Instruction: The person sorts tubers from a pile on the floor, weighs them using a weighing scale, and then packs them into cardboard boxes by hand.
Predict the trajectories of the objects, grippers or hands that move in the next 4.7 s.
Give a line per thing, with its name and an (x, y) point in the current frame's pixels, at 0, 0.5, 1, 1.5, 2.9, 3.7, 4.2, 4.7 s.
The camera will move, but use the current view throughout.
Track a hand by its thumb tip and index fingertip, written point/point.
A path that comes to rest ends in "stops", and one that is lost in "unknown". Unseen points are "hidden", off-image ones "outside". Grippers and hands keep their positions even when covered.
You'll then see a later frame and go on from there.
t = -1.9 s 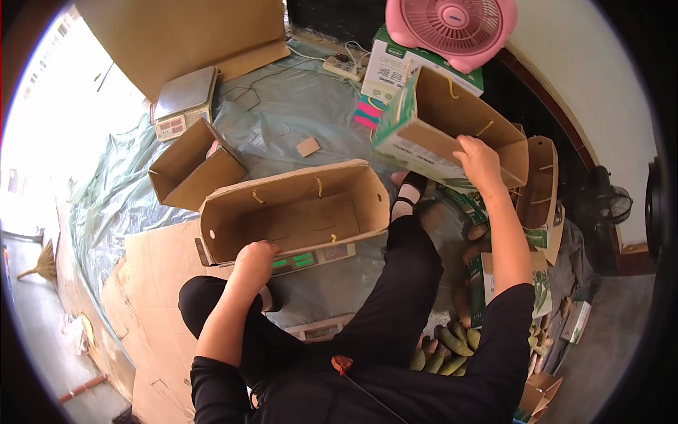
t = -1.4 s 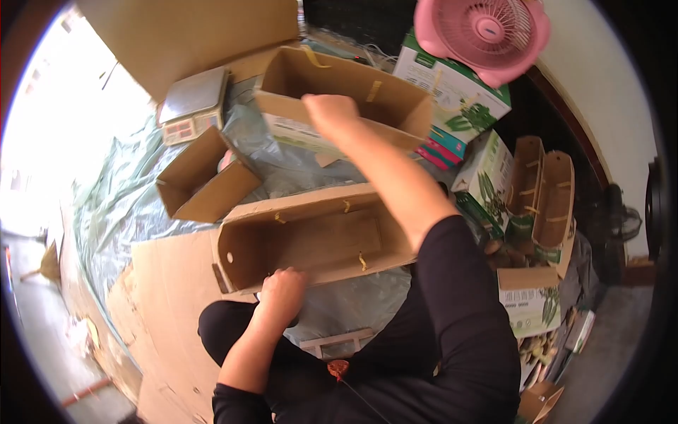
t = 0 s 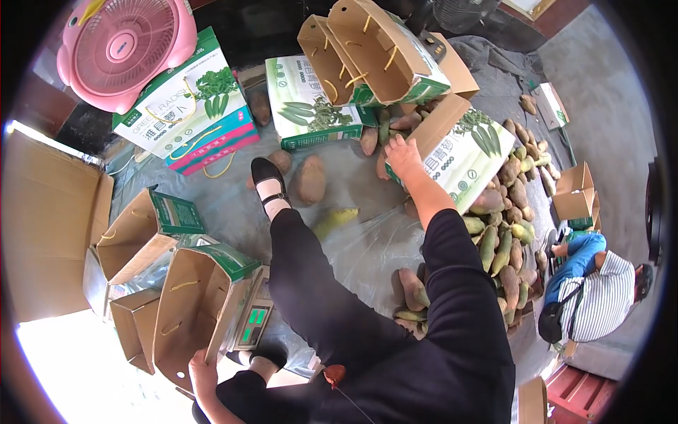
green and white cardboard box with yellow handles: (146, 235) (146, 235) (146, 235) (146, 235) (146, 242) (136, 248) (139, 238) (139, 238)
green and white cardboard box with yellow handles: (456, 154) (463, 163) (439, 203) (361, 207) (199, 146) (130, 181) (138, 189) (138, 189)
left hand: (213, 360)/(211, 351) (211, 360)/(210, 351) (213, 362)/(209, 350) (211, 362)/(210, 351) (156, 257)/(154, 245) (138, 278)/(141, 271) (109, 306)/(110, 297) unknown
right hand: (394, 156)/(391, 150) (414, 177)/(412, 171) (393, 204)/(395, 199) (375, 233)/(376, 209) (220, 184)/(215, 174) (133, 210)/(132, 206) (213, 195)/(207, 187) (350, 247)/(346, 243)

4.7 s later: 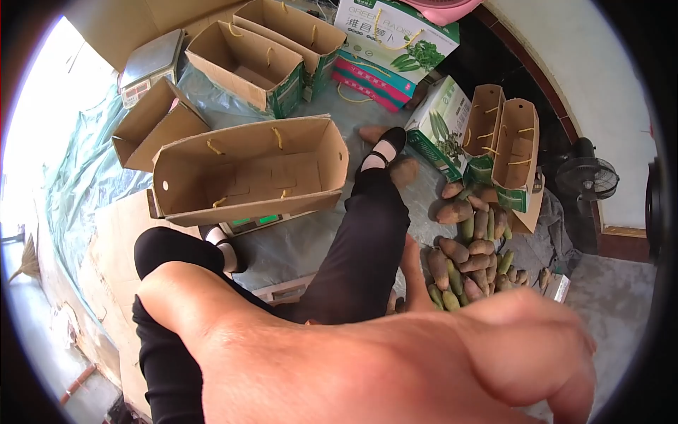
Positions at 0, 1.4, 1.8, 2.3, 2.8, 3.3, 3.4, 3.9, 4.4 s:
long green tuber: (404, 219) (404, 219) (404, 219) (404, 219) (397, 208) (409, 192) (412, 187) (438, 148) (254, 174)
left hand: outside outside (245, 220)/(236, 171) (238, 210)/(234, 203) (245, 207)/(243, 202) stops
right hand: (398, 238)/(396, 232) (385, 248)/(379, 247) (376, 260)/(375, 258) (362, 280)/(362, 277) (394, 222)/(395, 209) (386, 216)/(383, 210) (391, 222)/(389, 214) (423, 171)/(439, 144) (232, 172)/(231, 156)

